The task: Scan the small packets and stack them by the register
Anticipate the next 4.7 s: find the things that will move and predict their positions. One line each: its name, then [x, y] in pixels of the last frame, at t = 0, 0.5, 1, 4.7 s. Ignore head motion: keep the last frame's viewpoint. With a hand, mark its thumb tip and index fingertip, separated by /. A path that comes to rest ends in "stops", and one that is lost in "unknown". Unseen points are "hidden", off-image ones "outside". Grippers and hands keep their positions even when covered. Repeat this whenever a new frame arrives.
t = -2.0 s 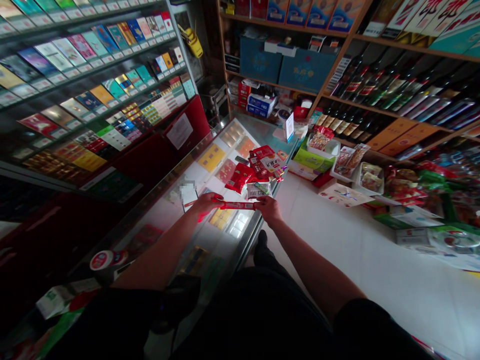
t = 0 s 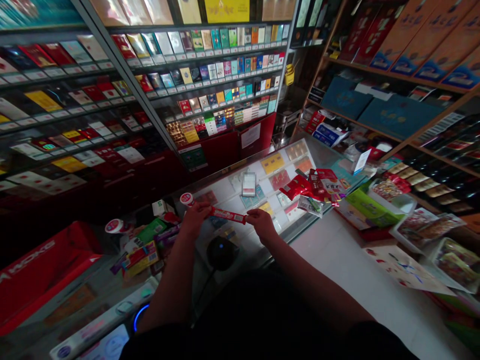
long thin red snack stick: [229, 215] [222, 223] [223, 224] [182, 228]
square red snack pouch: [295, 187] [295, 187] [295, 187] [282, 189]
left hand: [213, 208]/[209, 206] [208, 213]/[205, 212] [208, 218]/[204, 215] [242, 196]/[240, 199]
right hand: [245, 218]/[247, 214] [239, 228]/[239, 222] [239, 226]/[240, 221] [284, 192]/[285, 197]

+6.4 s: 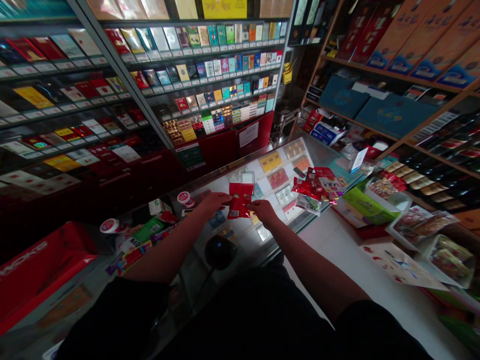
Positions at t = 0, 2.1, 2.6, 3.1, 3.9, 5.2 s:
square red snack pouch: [240, 200] hidden [140, 241] stops
small green gum pack: [307, 208] [307, 208] [307, 208] [325, 203] [303, 216] [261, 217]
right hand: [245, 205]/[247, 209] [255, 213]/[254, 215] [302, 208]/[301, 208] [315, 206]/[316, 202] [306, 224]/[303, 219] [266, 216]/[267, 221]

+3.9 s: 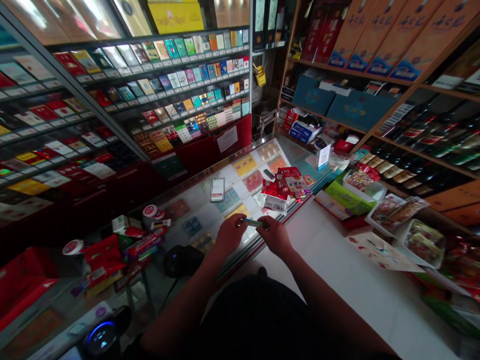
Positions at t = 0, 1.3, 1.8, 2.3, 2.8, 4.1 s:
small green gum pack: [253, 222] [211, 227] [208, 222] [204, 225] [201, 228] [192, 234]
left hand: [246, 223]/[246, 218] [208, 221]/[208, 221] [203, 218]/[204, 219] [198, 221]/[201, 221] [195, 224]/[198, 223] [185, 231]/[188, 230]
right hand: [259, 229]/[257, 224] [219, 225]/[222, 229] [216, 223]/[219, 226] [211, 228]/[214, 228] [210, 231]/[211, 230] [204, 236]/[201, 235]

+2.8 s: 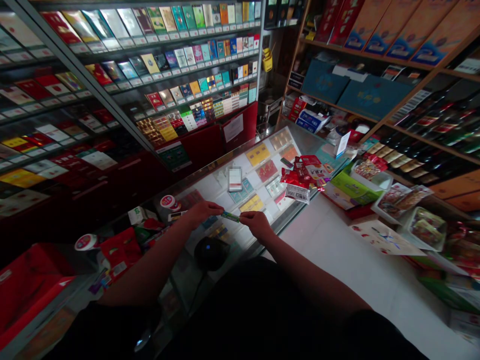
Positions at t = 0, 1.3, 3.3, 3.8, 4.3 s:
small green gum pack: [230, 216] [223, 223] [165, 238] hidden hidden
left hand: [223, 213]/[224, 212] [214, 220]/[215, 219] [163, 234]/[160, 240] [175, 226]/[172, 231] [201, 211]/[198, 213]
right hand: [239, 219]/[238, 219] [233, 225]/[229, 224] [266, 209]/[264, 209] [298, 194]/[313, 195] [296, 200]/[310, 198]

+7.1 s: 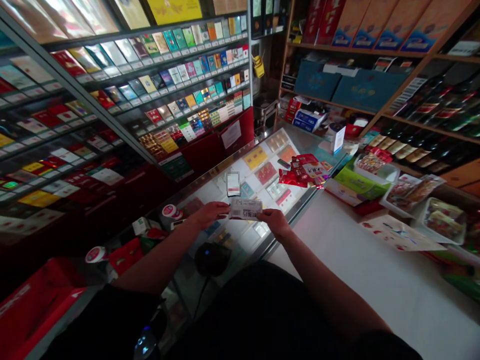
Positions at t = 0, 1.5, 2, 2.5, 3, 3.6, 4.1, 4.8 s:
silver-white snack packet: [245, 209] [200, 228] [199, 241] [200, 238] hidden hidden hidden hidden
left hand: [232, 210]/[230, 209] [190, 237]/[187, 235] [186, 255]/[186, 256] [183, 238]/[182, 239] [227, 206]/[224, 207] [280, 173]/[277, 172] [286, 171]/[282, 170] [281, 176]/[277, 177]
right hand: [255, 214]/[255, 215] [232, 224]/[232, 226] [241, 222]/[241, 224] [279, 197]/[278, 198] [303, 184]/[305, 185] [302, 181]/[302, 184] [303, 182]/[302, 184] [298, 184]/[301, 188]

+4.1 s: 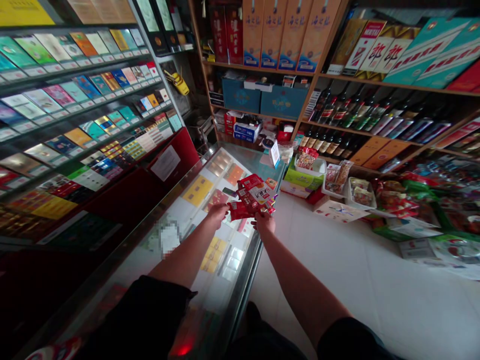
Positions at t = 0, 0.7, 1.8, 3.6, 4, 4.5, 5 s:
oblong red snack packet: [245, 209] [240, 220] [193, 283] [173, 320] [171, 323] [167, 323] [149, 339]
left hand: [233, 207]/[230, 206] [228, 220]/[224, 221] [156, 310]/[157, 302] outside/[143, 350] outside outside outside
right hand: [256, 213]/[255, 215] [250, 219]/[255, 222] [208, 281]/[214, 279] [184, 319]/[189, 314] [183, 323]/[189, 317] [180, 326]/[187, 318] [170, 340]/[174, 332]

